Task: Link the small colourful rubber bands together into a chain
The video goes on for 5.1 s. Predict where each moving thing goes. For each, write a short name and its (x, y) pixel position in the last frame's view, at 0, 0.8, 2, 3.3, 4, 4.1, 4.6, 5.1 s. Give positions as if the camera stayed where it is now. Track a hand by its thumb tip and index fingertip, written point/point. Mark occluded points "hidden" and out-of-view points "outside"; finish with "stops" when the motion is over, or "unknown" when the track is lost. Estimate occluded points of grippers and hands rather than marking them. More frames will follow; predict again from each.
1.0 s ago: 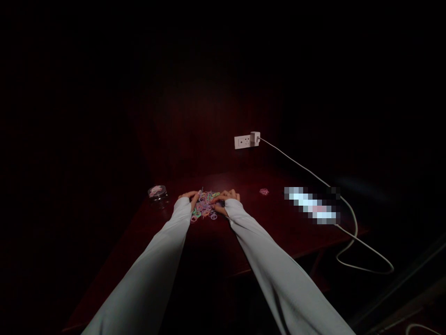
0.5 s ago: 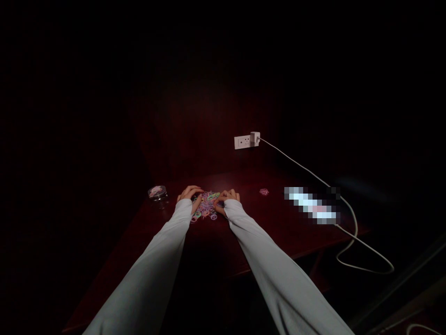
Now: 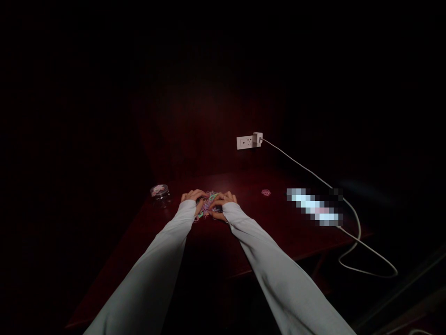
small pink rubber band: hidden hidden hidden hidden hidden hidden (215, 202) (262, 191)
right hand: (207, 213)/(208, 209) (211, 211)/(211, 210) (211, 208)/(212, 204) (212, 204)/(213, 203) (213, 204)/(214, 202) (213, 205)/(214, 202) (213, 203)/(214, 203) (262, 189)/(264, 193)

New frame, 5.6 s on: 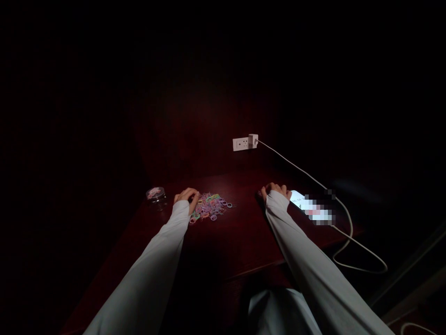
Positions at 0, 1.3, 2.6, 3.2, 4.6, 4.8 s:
left hand: (197, 193)/(199, 197) (187, 186)/(190, 190) (194, 186)/(196, 192) stops
right hand: (264, 186)/(265, 190) (208, 202)/(207, 206) (205, 205)/(207, 206) (201, 217)/(199, 215) (204, 216)/(201, 214) (205, 215)/(202, 213)

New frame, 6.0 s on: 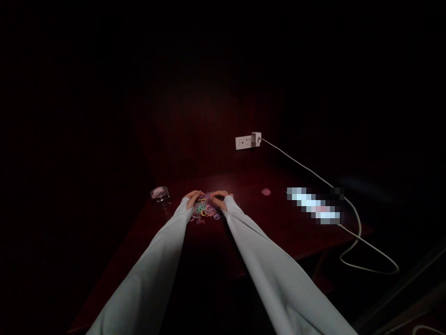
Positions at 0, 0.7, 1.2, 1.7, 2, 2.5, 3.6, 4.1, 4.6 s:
left hand: (201, 191)/(204, 196) (211, 200)/(213, 200) (211, 199)/(211, 201) (211, 201)/(212, 203) (212, 200)/(211, 203) (211, 198)/(211, 201) (204, 195)/(207, 202) stops
right hand: (210, 199)/(209, 198) (211, 194)/(211, 195) (213, 190)/(211, 193) (210, 194)/(210, 196) (211, 193)/(211, 196) (213, 194)/(212, 197) (211, 197)/(210, 199) (208, 197)/(209, 199) (207, 198)/(209, 199)

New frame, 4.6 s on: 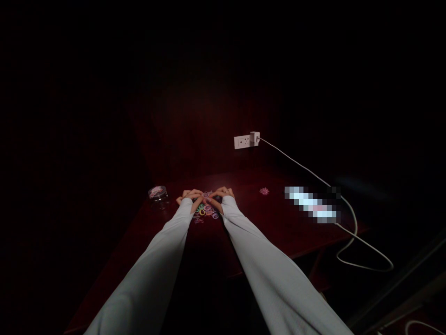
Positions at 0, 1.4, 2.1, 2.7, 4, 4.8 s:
small pink rubber band: (206, 195) (213, 195) (263, 188) hidden hidden hidden
left hand: (203, 194)/(206, 203) (200, 192)/(204, 201) (199, 194)/(202, 202) (191, 190)/(197, 198) (197, 193)/(201, 199) (198, 195)/(202, 200)
right hand: (205, 197)/(207, 198) (212, 194)/(213, 196) (265, 186)/(267, 189) (253, 182)/(251, 181) (204, 220)/(203, 216) (205, 217)/(202, 214)

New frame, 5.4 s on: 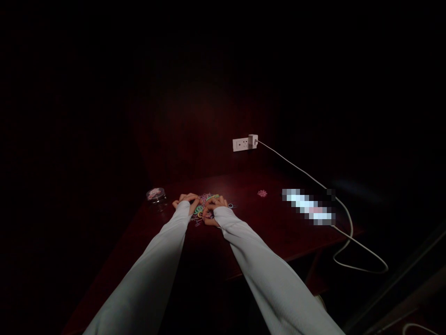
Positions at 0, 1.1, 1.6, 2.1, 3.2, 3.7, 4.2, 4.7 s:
right hand: (204, 220)/(203, 217) (210, 201)/(210, 199) (210, 199)/(209, 205) (210, 199)/(208, 205) (206, 204)/(206, 204) (205, 206)/(207, 206) stops

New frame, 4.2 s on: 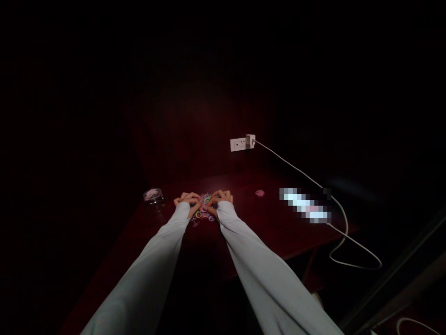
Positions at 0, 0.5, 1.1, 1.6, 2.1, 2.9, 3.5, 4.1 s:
small pink rubber band: hidden hidden hidden hidden hidden (205, 205) (208, 201) (259, 188)
right hand: (204, 205)/(207, 208) (205, 206)/(207, 208) (207, 204)/(208, 206) (207, 205)/(208, 208) (206, 205)/(207, 208) (205, 205)/(206, 204) (208, 199)/(208, 200) (262, 186)/(262, 190)

